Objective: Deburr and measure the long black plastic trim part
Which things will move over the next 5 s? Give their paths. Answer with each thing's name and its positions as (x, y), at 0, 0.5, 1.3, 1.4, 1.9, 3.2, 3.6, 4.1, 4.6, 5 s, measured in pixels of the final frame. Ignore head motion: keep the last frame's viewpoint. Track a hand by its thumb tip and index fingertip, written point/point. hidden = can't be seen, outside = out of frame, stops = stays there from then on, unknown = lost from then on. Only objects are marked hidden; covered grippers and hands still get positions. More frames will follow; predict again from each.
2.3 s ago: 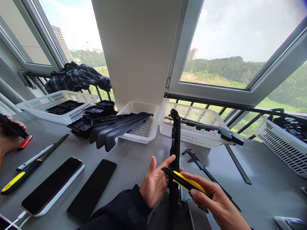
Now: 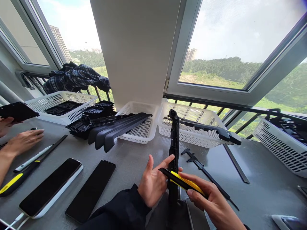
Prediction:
long black plastic trim part: (174, 160) (174, 160) (174, 160) (174, 160) (174, 160) (174, 163) (172, 161) (176, 168) (173, 163) (171, 160)
yellow and black utility knife: (183, 182) (183, 183) (184, 183) (184, 182) (183, 183) (200, 176) (200, 179) (205, 185) stops
gray rectangular scraper plate: (197, 218) (197, 218) (197, 218) (197, 218) (197, 218) (197, 218) (197, 218) (191, 208) (174, 207) (187, 192)
left hand: (150, 154)/(175, 156) (150, 154)/(175, 157) (150, 153)/(175, 156) (150, 154)/(175, 157) (150, 153)/(175, 157) (164, 163)/(175, 157) (173, 175)/(167, 149) (177, 175)/(178, 165) (172, 165)/(174, 171) (167, 160)/(168, 173)
right hand: (186, 188)/(179, 175) (187, 188)/(178, 176) (187, 188)/(178, 175) (187, 188)/(178, 174) (187, 189)/(179, 177) (201, 177)/(195, 171) (202, 177)/(196, 172) (189, 208)/(180, 185) (181, 193)/(176, 185) (182, 200)/(180, 191)

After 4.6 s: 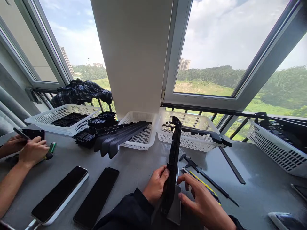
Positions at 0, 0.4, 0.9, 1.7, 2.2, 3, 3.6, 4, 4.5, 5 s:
long black plastic trim part: (173, 166) (171, 164) (167, 164) (165, 163) (170, 164) (177, 166) (179, 166) (179, 165) stops
gray rectangular scraper plate: (175, 206) (184, 190) (179, 192) (177, 191) (181, 185) (199, 182) (186, 178) (184, 178) (182, 174) (191, 174)
left hand: (172, 168)/(174, 175) (167, 163)/(169, 177) (164, 162)/(167, 171) (160, 163)/(167, 175) unknown
right hand: (182, 195)/(177, 188) (182, 200)/(180, 192) (180, 192)/(178, 184) (178, 193)/(177, 189) (184, 183)/(183, 180) (199, 175)/(200, 172) (189, 176)/(187, 173) (188, 176)/(185, 173) (185, 190)/(186, 189) (196, 186)/(183, 172)

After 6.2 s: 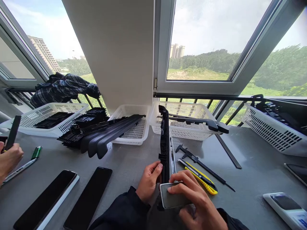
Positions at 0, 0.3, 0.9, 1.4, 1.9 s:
long black plastic trim part: (165, 158) (165, 157) (172, 162) (170, 159) (169, 160)
gray rectangular scraper plate: (176, 194) (179, 188) (193, 174) (180, 171) (183, 166)
left hand: (165, 164)/(165, 173) (165, 163)/(165, 173) (175, 174)/(178, 176) (174, 179)/(180, 172) (170, 174)/(174, 172)
right hand: (189, 208)/(171, 195) (189, 196)/(176, 190) (196, 180)/(186, 174) (187, 180)/(176, 171) (189, 176)/(179, 166)

